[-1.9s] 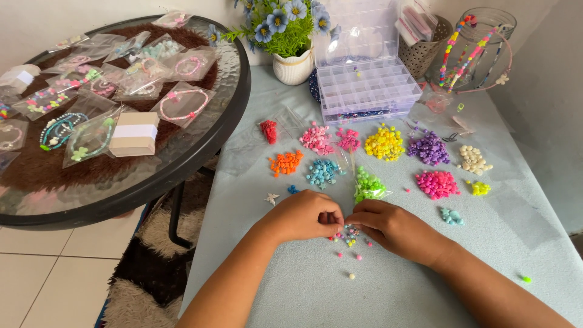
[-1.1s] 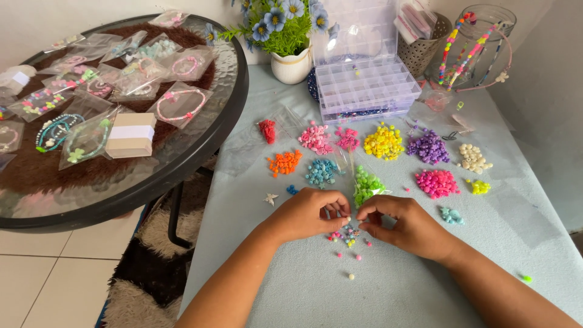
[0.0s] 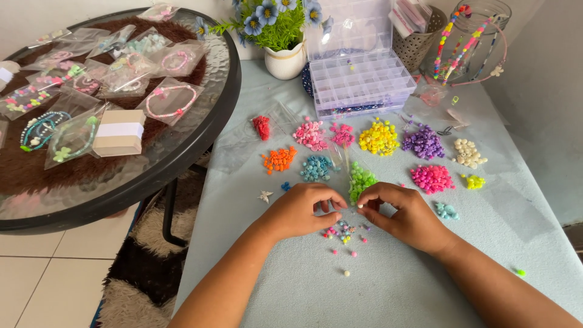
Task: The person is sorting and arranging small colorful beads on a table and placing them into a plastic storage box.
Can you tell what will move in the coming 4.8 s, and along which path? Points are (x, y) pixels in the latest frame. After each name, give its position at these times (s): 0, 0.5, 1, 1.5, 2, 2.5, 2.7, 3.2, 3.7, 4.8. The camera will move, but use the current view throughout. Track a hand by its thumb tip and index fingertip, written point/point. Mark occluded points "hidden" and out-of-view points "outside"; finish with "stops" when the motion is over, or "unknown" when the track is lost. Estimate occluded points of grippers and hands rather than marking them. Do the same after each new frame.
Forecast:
cream round bead: (347, 273) (347, 273) (347, 273) (347, 273) (347, 273) (347, 277) (348, 256) (358, 223) hidden hidden
small white bead: (360, 206) (362, 201) (461, 139) hidden hidden hidden hidden hidden hidden hidden
left hand: (337, 217)/(341, 208) (338, 226)/(341, 216) (336, 228)/(340, 224) (333, 224)/(339, 219) (330, 222)/(337, 220) (334, 217)/(337, 213) (334, 218)/(338, 212) (330, 227)/(337, 220) (325, 242)/(327, 232) (324, 231)/(328, 224)
right hand: (364, 213)/(358, 204) (366, 210)/(361, 202) (467, 146)/(468, 134) (468, 154)/(462, 146) (441, 155)/(438, 142) (350, 279)/(344, 277) (354, 259)/(342, 257) (365, 225)/(355, 217) (358, 236)/(350, 230) (358, 235)/(352, 230)

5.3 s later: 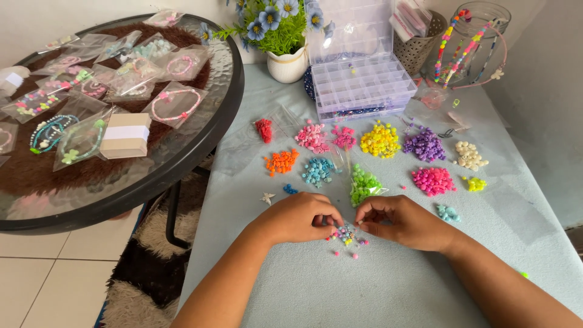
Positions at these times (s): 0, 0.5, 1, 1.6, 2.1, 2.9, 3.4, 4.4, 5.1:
left hand: (332, 233)/(336, 226) (329, 231)/(333, 227) (331, 237)/(335, 228) (335, 238)/(335, 232) (337, 238)/(337, 233) (335, 231)/(336, 228) (333, 233)/(330, 230) (332, 237)/(331, 232) (330, 243)/(327, 234)
right hand: (364, 230)/(357, 227) (369, 238)/(361, 234) (362, 235)/(354, 230) (385, 200)/(375, 190) (478, 156)/(473, 148) (359, 236)/(351, 236) (352, 239)/(347, 233) (353, 237)/(344, 231) (349, 234)/(342, 228)

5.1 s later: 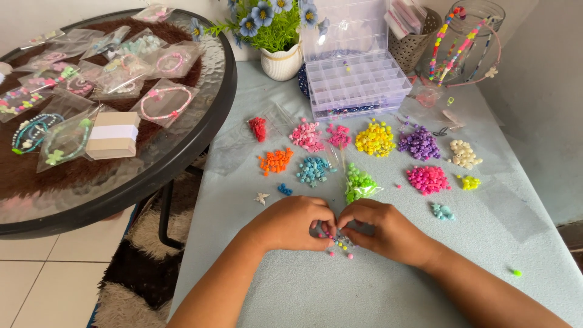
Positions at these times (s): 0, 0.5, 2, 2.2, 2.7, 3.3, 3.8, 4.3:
left hand: (327, 243)/(323, 234) (336, 240)/(336, 235) (344, 205)/(345, 205) (344, 210)/(348, 207) (274, 163)/(296, 173) (287, 161)/(300, 173) (313, 247)/(323, 222) (320, 236)/(328, 229)
right hand: (347, 234)/(339, 228) (356, 218)/(352, 209) (353, 213)/(352, 202) (353, 214)/(354, 202) (320, 176)/(313, 169) (324, 162)/(316, 153) (355, 257)/(341, 232) (347, 237)/(341, 233)

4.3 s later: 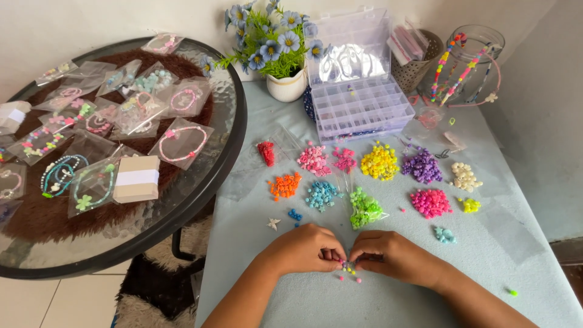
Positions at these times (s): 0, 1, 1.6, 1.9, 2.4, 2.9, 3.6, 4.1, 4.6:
small pile of mixed-color beads: (347, 267) (346, 266) (346, 265) (347, 263) (347, 263) (344, 267) (341, 269) (336, 270) (345, 261)
left hand: (335, 268)/(342, 261) (335, 274)/(342, 261) (334, 268)/(339, 261) (327, 276)/(335, 255) (330, 270)/(337, 256) (326, 271)/(328, 258) (323, 271)/(323, 262) (322, 267)/(323, 262) (324, 266)/(328, 261)
right hand: (361, 269)/(354, 265) (362, 273)/(353, 264) (363, 265)/(356, 264) (366, 265)/(356, 256) (367, 263)/(361, 259) (354, 266)/(344, 260) (351, 268)/(343, 265) (345, 276)/(342, 273) (352, 255)/(347, 253)

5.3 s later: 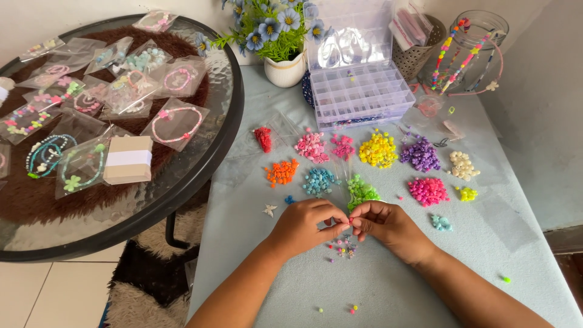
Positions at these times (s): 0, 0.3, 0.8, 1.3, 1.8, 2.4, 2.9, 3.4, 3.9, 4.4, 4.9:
pink bead: (353, 312) (353, 312) (353, 312) (353, 312) (353, 312) (353, 312) (348, 279) (343, 249) hidden hidden hidden
hot pink bead: (351, 220) (348, 223) (367, 208) (399, 198) hidden hidden hidden hidden hidden hidden hidden
left hand: (342, 224)/(343, 223) (342, 223)/(340, 223) (344, 229)/(345, 224) (336, 220)/(338, 216) (336, 234)/(334, 235) (315, 295)/(326, 281) (312, 311)/(323, 306) (314, 319)/(327, 315) (329, 267)/(333, 264) (338, 254)/(337, 248) (333, 254)/(342, 248)
right hand: (353, 225)/(352, 220) (352, 230)/(351, 223) (375, 215)/(370, 206) (407, 202)/(401, 192) (379, 240)/(368, 237) (356, 265)/(357, 264) (356, 320)/(353, 324) (353, 260)/(345, 249) (348, 249)/(341, 246) (396, 190)/(390, 181) (416, 186)/(405, 179)

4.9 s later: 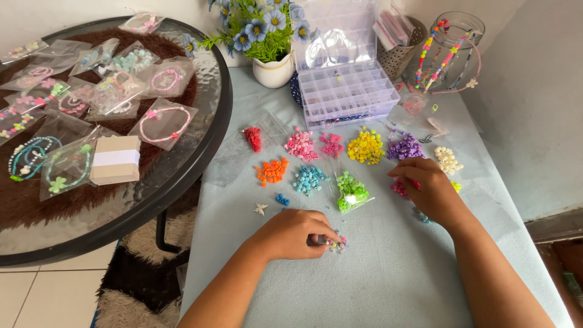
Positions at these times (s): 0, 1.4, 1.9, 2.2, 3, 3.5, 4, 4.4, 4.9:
left hand: (325, 249)/(334, 243) (357, 243)/(342, 217) (274, 183)/(278, 157) (302, 192)/(305, 185) (320, 249)/(325, 237) (321, 246)/(325, 240) (327, 240)/(329, 235) (338, 226)/(339, 218) (339, 226)/(341, 218)
right hand: (403, 181)/(392, 174) (355, 214)/(351, 203) (358, 205)/(351, 196) (346, 234)/(341, 226) (353, 252)/(347, 242) (356, 251)/(346, 241) (349, 247)/(345, 243) (350, 231)/(345, 223) (350, 230)/(344, 220)

